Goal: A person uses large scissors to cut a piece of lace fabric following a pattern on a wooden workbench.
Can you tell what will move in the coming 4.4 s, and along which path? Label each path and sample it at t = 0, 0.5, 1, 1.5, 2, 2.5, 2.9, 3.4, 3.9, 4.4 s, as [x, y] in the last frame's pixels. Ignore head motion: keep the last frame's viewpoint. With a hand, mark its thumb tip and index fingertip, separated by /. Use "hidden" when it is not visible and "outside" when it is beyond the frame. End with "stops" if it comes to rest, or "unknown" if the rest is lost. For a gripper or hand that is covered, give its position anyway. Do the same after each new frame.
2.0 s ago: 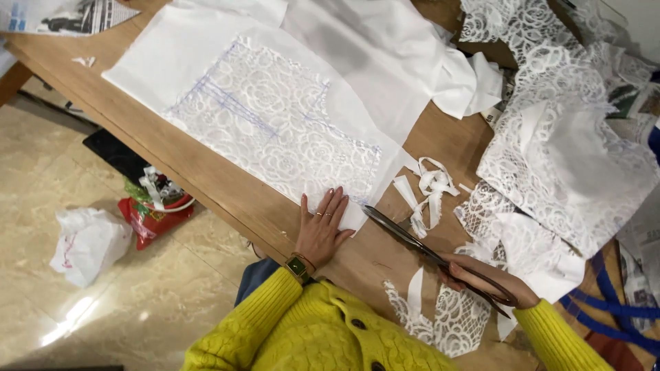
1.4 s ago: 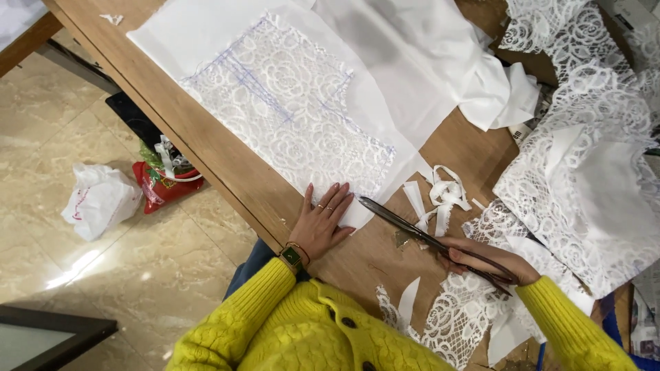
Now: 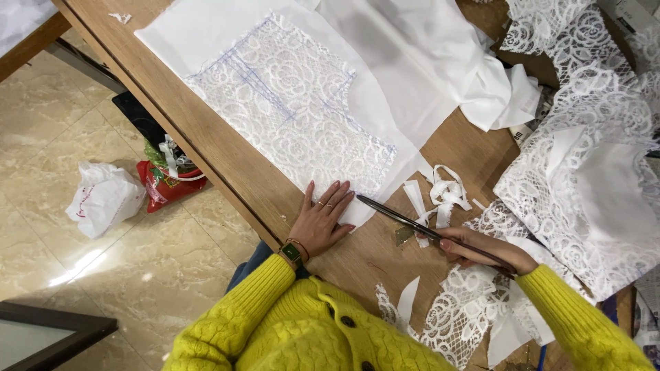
large dark tailor's scissors: [429, 234] [438, 256] [429, 238] [428, 265] [390, 290] [354, 293] [326, 287] [295, 273] [289, 267] [285, 242]
left hand: [357, 227]/[355, 193] [354, 230]/[355, 211] [354, 231]/[354, 216] [357, 258]/[355, 247] [333, 238]/[336, 229] [313, 228]/[318, 198] [294, 195]/[309, 191] [300, 193]/[307, 193] [288, 198]/[304, 193] [229, 138]/[213, 96]
right hand: [434, 241]/[420, 235] [452, 269]/[429, 259] [435, 243]/[416, 241] [441, 280]/[413, 272] [411, 311]/[379, 313] [366, 306]/[342, 281] [328, 305]/[321, 274] [264, 308]/[269, 280] [287, 280]/[289, 259] [283, 254]/[282, 238]

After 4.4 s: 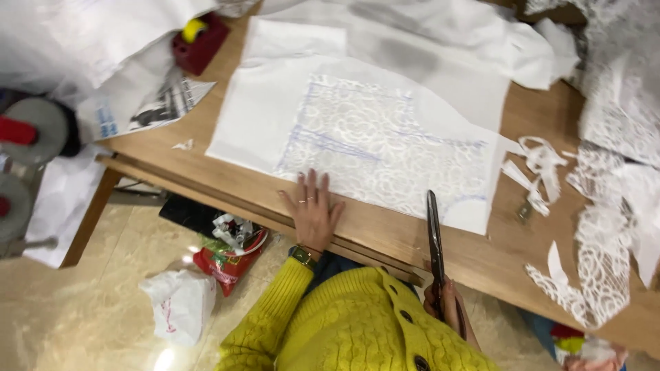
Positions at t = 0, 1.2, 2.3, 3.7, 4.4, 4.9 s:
large dark tailor's scissors: [438, 266] [437, 261] [516, 304] [505, 259] [509, 254] [520, 241]
left hand: [347, 201]/[325, 172] [247, 173]/[240, 173] [475, 234]/[476, 229] [468, 237]/[478, 219] [475, 220]/[478, 217] [480, 218]/[482, 216]
right hand: [452, 277]/[427, 263] [450, 273]/[426, 261] [537, 322]/[492, 313] [523, 268]/[496, 252] [520, 260]/[495, 245] [531, 238]/[507, 228]

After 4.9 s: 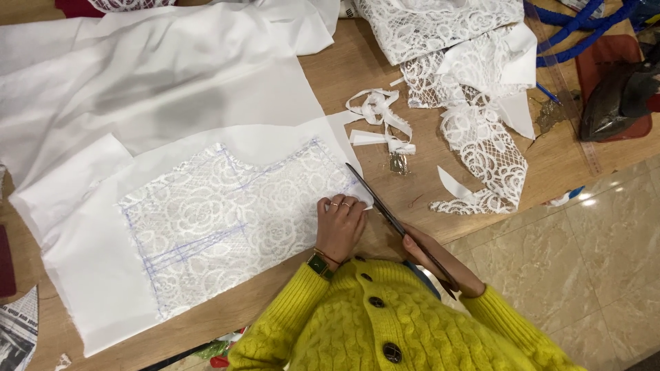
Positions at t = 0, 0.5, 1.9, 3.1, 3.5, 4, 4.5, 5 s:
large dark tailor's scissors: [397, 226] [395, 222] [365, 198] [378, 189] [397, 136] [373, 100] [371, 96] [371, 94]
left hand: [364, 211]/[365, 207] [363, 210]/[363, 205] [325, 170]/[313, 149] [332, 167]/[320, 149] [358, 169]/[334, 149] [361, 169]/[335, 147] [359, 166]/[326, 145] [359, 167]/[326, 146]
right hand: [397, 228]/[385, 211] [393, 224]/[380, 212] [357, 203]/[355, 200] [381, 188]/[376, 207] [405, 136]/[399, 145] [386, 102]/[376, 109] [393, 91]/[372, 96] [388, 95]/[371, 103]

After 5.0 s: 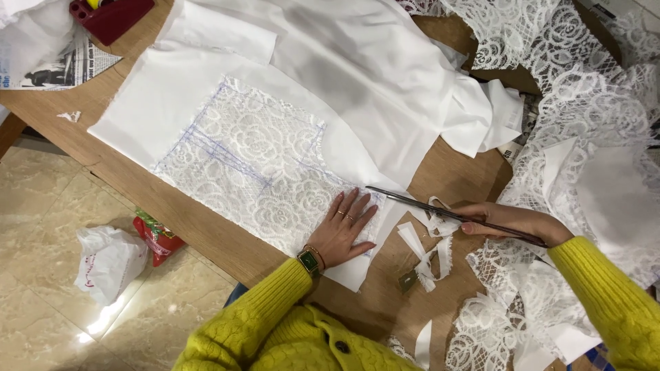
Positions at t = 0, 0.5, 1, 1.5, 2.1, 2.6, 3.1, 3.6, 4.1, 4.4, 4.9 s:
large dark tailor's scissors: [448, 214] [435, 211] [439, 215] [453, 249] [430, 228] [412, 221] [410, 222] [401, 221] [394, 228] [386, 231] [374, 235]
left hand: [377, 245]/[376, 206] [376, 246]/[376, 207] [376, 246]/[374, 208] [355, 203]/[382, 188] [351, 216]/[366, 208] [360, 216]/[371, 210] [360, 216]/[372, 209] [357, 219]/[371, 211] [325, 184]/[332, 173] [318, 168]/[318, 155] [317, 169]/[319, 155]
right hand: [458, 231]/[439, 219] [447, 229]/[431, 210] [450, 230]/[430, 218] [468, 271]/[447, 243] [445, 243]/[425, 224] [413, 229]/[401, 213] [413, 236]/[404, 216] [405, 232]/[399, 217] [394, 243]/[395, 225] [378, 248]/[383, 231] [365, 236]/[367, 231]

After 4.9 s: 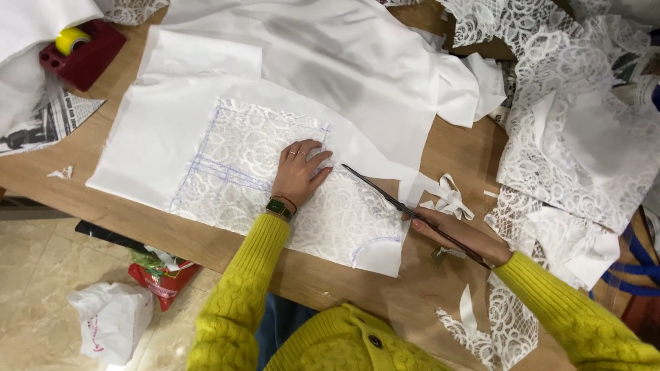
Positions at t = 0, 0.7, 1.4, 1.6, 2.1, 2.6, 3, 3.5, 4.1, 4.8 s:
large dark tailor's scissors: [410, 213] [393, 216] [376, 217] [372, 220] [361, 221] [351, 211] [349, 208] [343, 209] [335, 205] [322, 191]
blue-marked lace panel on white lining: [283, 188] [283, 186] [282, 187] [282, 188] [280, 187] [272, 185] [273, 185] [271, 184] [268, 182] [266, 181]
left hand: [331, 167]/[329, 154] [330, 166]/[328, 149] [319, 155]/[325, 144] [319, 157]/[325, 145] [317, 157]/[321, 142] [314, 153]/[318, 137] [313, 153]/[317, 136] [312, 154]/[314, 136] [308, 149]/[311, 137] [305, 141]/[310, 133]
right hand: [406, 215]/[399, 212] [389, 221]/[397, 236] [368, 219]/[377, 240] [362, 220]/[374, 242] [349, 221]/[357, 238] [333, 220]/[354, 224] [333, 215]/[347, 226] [332, 210]/[341, 225] [322, 204]/[337, 219] [306, 193]/[315, 218]

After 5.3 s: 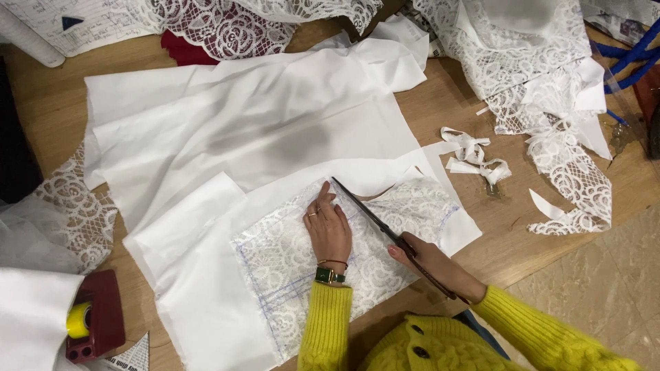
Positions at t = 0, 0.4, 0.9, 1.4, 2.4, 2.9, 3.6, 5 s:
large dark tailor's scissors: [390, 233] [387, 230] [388, 232] [384, 229] [402, 227] [419, 175] [397, 139] [366, 152]
blue-marked lace panel on white lining: [334, 261] [334, 260] [334, 261] [335, 259] [349, 256] stops
left hand: [336, 206]/[335, 198] [335, 207]/[335, 198] [335, 206]/[336, 198] [335, 206]/[336, 198] [339, 206]/[337, 196] [351, 205]/[335, 190] [352, 203]/[332, 184] [320, 216]/[292, 208]
right hand: [384, 244]/[397, 255] [382, 245]/[398, 254] [383, 242]/[393, 253] [377, 238]/[391, 253] [404, 228]/[408, 251] [423, 171]/[436, 189] [414, 138]/[394, 143] [377, 158]/[356, 158]

